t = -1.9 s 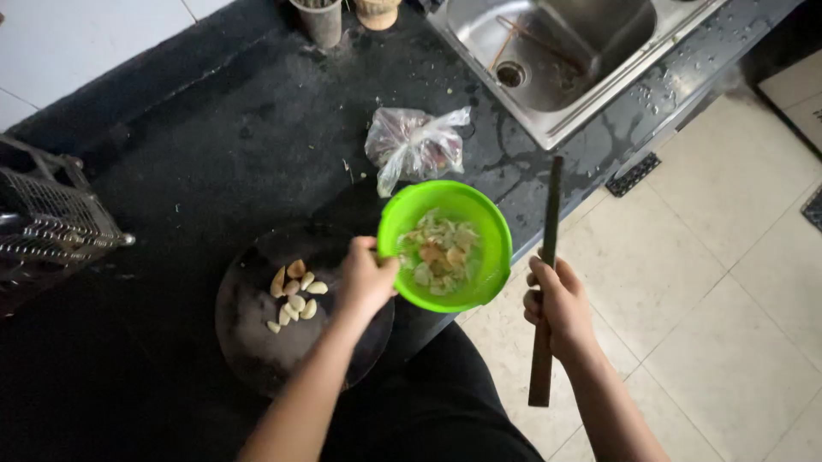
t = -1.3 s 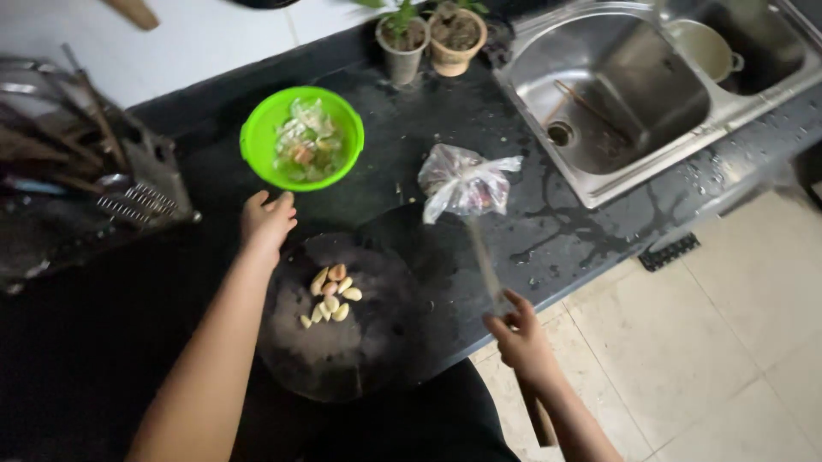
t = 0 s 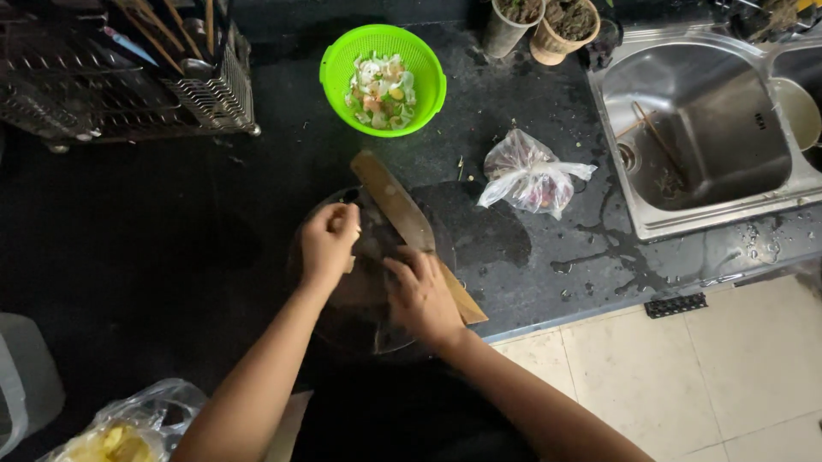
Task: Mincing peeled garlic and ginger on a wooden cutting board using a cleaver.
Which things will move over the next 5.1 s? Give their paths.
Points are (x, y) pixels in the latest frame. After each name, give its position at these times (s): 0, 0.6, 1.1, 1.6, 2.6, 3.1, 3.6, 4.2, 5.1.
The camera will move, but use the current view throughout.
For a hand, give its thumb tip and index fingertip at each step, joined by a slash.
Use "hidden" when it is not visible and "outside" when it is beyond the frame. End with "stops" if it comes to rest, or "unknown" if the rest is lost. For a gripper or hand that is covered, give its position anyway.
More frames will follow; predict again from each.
handful of peeled garlic and ginger: (352, 240) (284, 269) (303, 269) (424, 233) (654, 165) (659, 148) (675, 93) (697, 49) hidden
faucet handle: hidden hidden hidden hidden hidden (685, 1) (685, 1) (737, 20) outside
left hand: (356, 209)/(353, 216) (271, 244)/(281, 234) (291, 248)/(297, 236) (354, 224)/(364, 214) (652, 143)/(660, 134) (657, 129)/(664, 121) (671, 74)/(683, 64) (687, 33)/(701, 24) (734, 29)/(712, 36)
right hand: (390, 290)/(384, 260) (341, 288)/(340, 286) (365, 257)/(361, 251) (360, 269)/(353, 250) (767, 174)/(755, 170) (749, 147)/(730, 146) (709, 69)/(694, 77) (693, 28)/(693, 26) (780, 24)/(742, 31)

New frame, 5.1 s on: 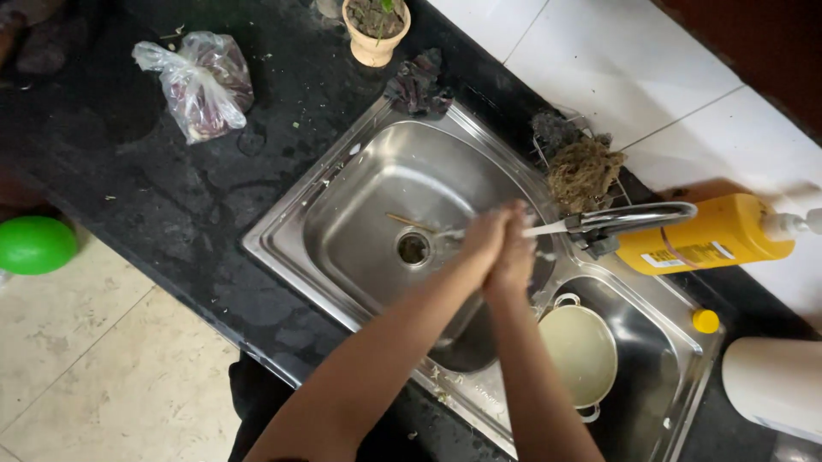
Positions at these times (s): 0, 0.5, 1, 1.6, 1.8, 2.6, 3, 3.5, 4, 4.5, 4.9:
handful of peeled garlic and ginger: hidden hidden (510, 225) (505, 237) (511, 228) (457, 257) (434, 276) (361, 212) (288, 268) outside outside
faucet handle: (601, 245) (601, 245) (601, 245) (601, 245) (601, 245) (616, 263) (559, 350) (559, 350) (559, 350) hidden hidden
left hand: (521, 212)/(522, 217) (503, 210)/(509, 223) (518, 214)/(532, 227) (505, 214)/(523, 222) (509, 203)/(526, 209) (456, 227)/(464, 237) (439, 227)/(444, 254) (398, 184)/(398, 200) (352, 255)/(335, 254) (40, 122)/(33, 129) outside
right hand: (506, 204)/(513, 211) (512, 206)/(514, 218) (545, 222)/(526, 226) (546, 210)/(526, 208) (547, 217)/(536, 212) (597, 282)/(598, 281) (583, 280)/(581, 265) (546, 299)/(540, 309) (497, 345)/(524, 352) (189, 268)/(207, 253) (96, 83)/(141, 78)

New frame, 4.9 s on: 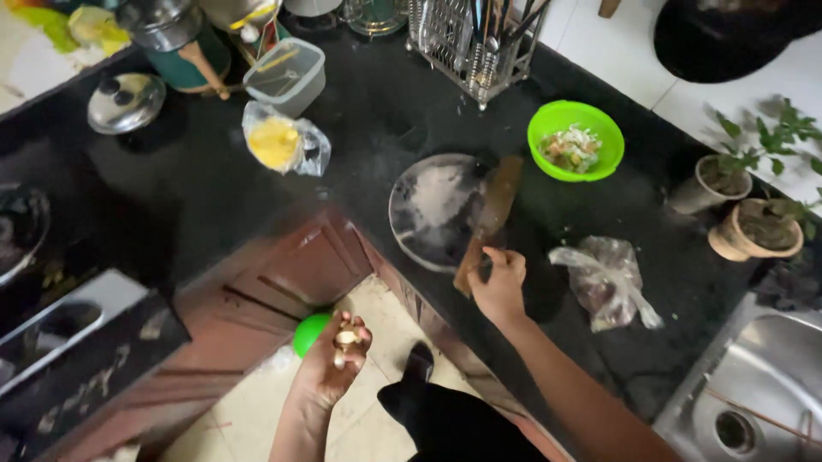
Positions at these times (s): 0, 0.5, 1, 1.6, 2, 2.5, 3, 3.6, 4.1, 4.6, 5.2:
cleaver with wooden handle: (488, 223) (415, 252) (419, 257) (414, 262) (404, 255) (399, 265) (402, 262) (399, 265) (399, 268) (401, 270) (394, 254)
handful of peeled garlic and ginger: (345, 341) (332, 265) (319, 194) (327, 184) (332, 177) (318, 173) (310, 167) stops
left hand: (340, 312)/(344, 317) (348, 241)/(347, 248) (372, 244)/(368, 220) (371, 226)/(365, 223) (376, 230)/(374, 210) (364, 224)/(362, 209) (387, 231)/(392, 223) (391, 242)/(394, 228) (408, 236)/(408, 230) (380, 233)/(385, 227) (403, 143)/(396, 103)
right hand: (469, 271)/(483, 251) (404, 295)/(426, 263) (406, 306)/(422, 279) (394, 299)/(416, 281) (393, 291)/(405, 274) (395, 298)/(401, 283) (399, 289)/(405, 277) (398, 290)/(406, 276) (401, 288)/(405, 274) (402, 291)/(405, 279) (381, 286)/(398, 270)

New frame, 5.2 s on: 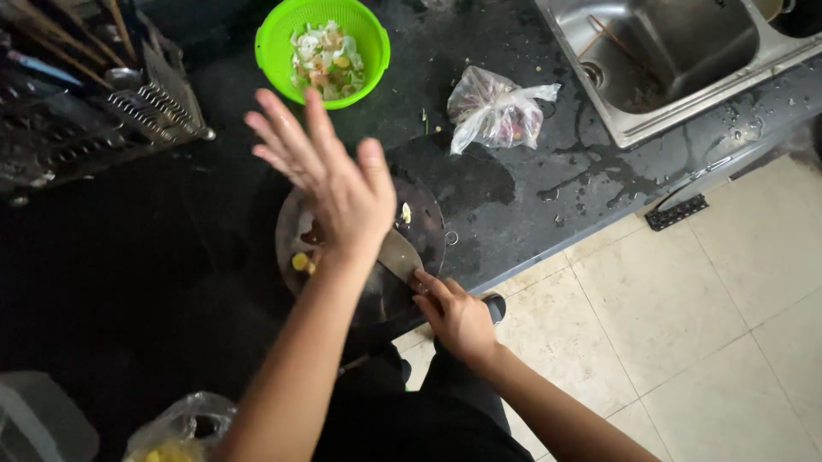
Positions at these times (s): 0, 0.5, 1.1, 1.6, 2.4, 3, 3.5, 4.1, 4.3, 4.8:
cleaver with wooden handle: (407, 263) (398, 273) (422, 268) (426, 269) (411, 266) (406, 274) (410, 286) (428, 265) (433, 262) (411, 280)
left hand: (366, 146)/(310, 98) (408, 187)/(352, 153) (342, 229)/(338, 215) (337, 277)/(330, 266) (383, 265)/(376, 260) (406, 182)/(364, 147) (426, 207)/(386, 173) (372, 261)/(369, 249) (380, 245)/(379, 242) (302, 236)/(294, 231)
right hand: (418, 302)/(419, 273) (412, 317)/(411, 288) (442, 286)/(426, 278) (445, 287)/(432, 280) (427, 312)/(426, 282) (428, 317)/(424, 290) (425, 319)/(422, 288) (447, 279)/(431, 273) (455, 278)/(439, 274) (432, 297)/(419, 287)

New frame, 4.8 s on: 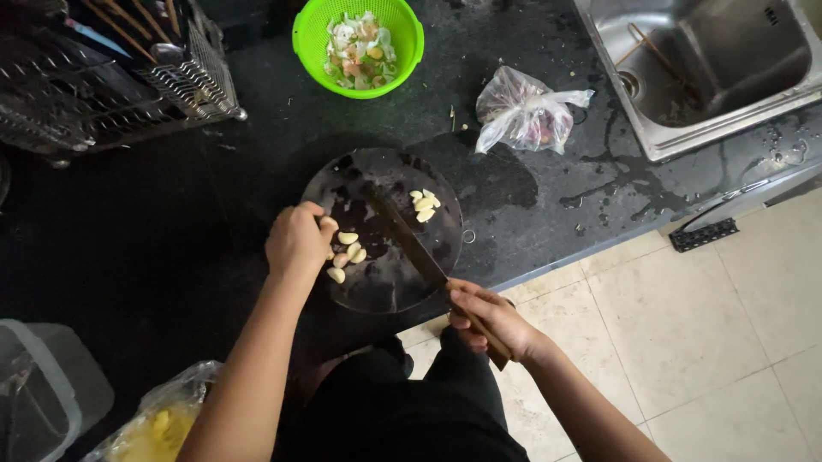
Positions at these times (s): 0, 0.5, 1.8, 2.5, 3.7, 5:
left hand: (327, 221)/(320, 215) (402, 253)/(399, 245) (415, 186)/(376, 158) (339, 253)/(338, 239) (342, 237)/(341, 228) (328, 183)/(300, 164)
right hand: (455, 291)/(441, 280) (447, 285)/(439, 267) (436, 303)/(438, 272) (459, 289)/(448, 279) (446, 311)/(437, 278) (455, 297)/(441, 282)

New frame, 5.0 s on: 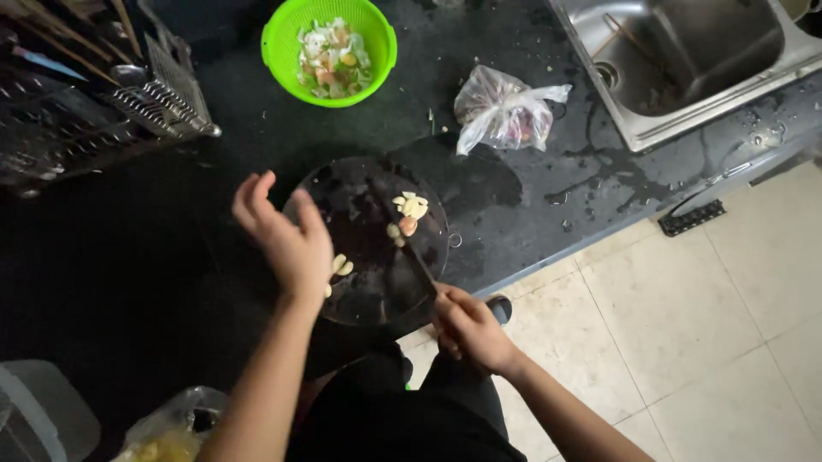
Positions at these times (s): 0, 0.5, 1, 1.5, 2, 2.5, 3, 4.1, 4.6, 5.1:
cleaver with wooden handle: (423, 269) (427, 269) (446, 265) (427, 275) (408, 273) (405, 282) (397, 264) (406, 270) (405, 274) (407, 281)
left hand: (299, 193)/(268, 176) (401, 236)/(398, 221) (353, 222)/(351, 207) (355, 274)/(351, 263) (309, 188)/(281, 163) (402, 169)/(342, 139) (328, 178)/(285, 161) (371, 266)/(363, 263) (331, 213)/(313, 183) (406, 200)/(357, 172)
right hand: (436, 302)/(422, 287) (441, 289)/(427, 285) (460, 288)/(450, 290) (438, 294)/(426, 287) (424, 310)/(418, 284) (416, 313)/(413, 282) (413, 311)/(413, 278) (422, 309)/(417, 281) (425, 316)/(415, 289) (423, 312)/(411, 286)

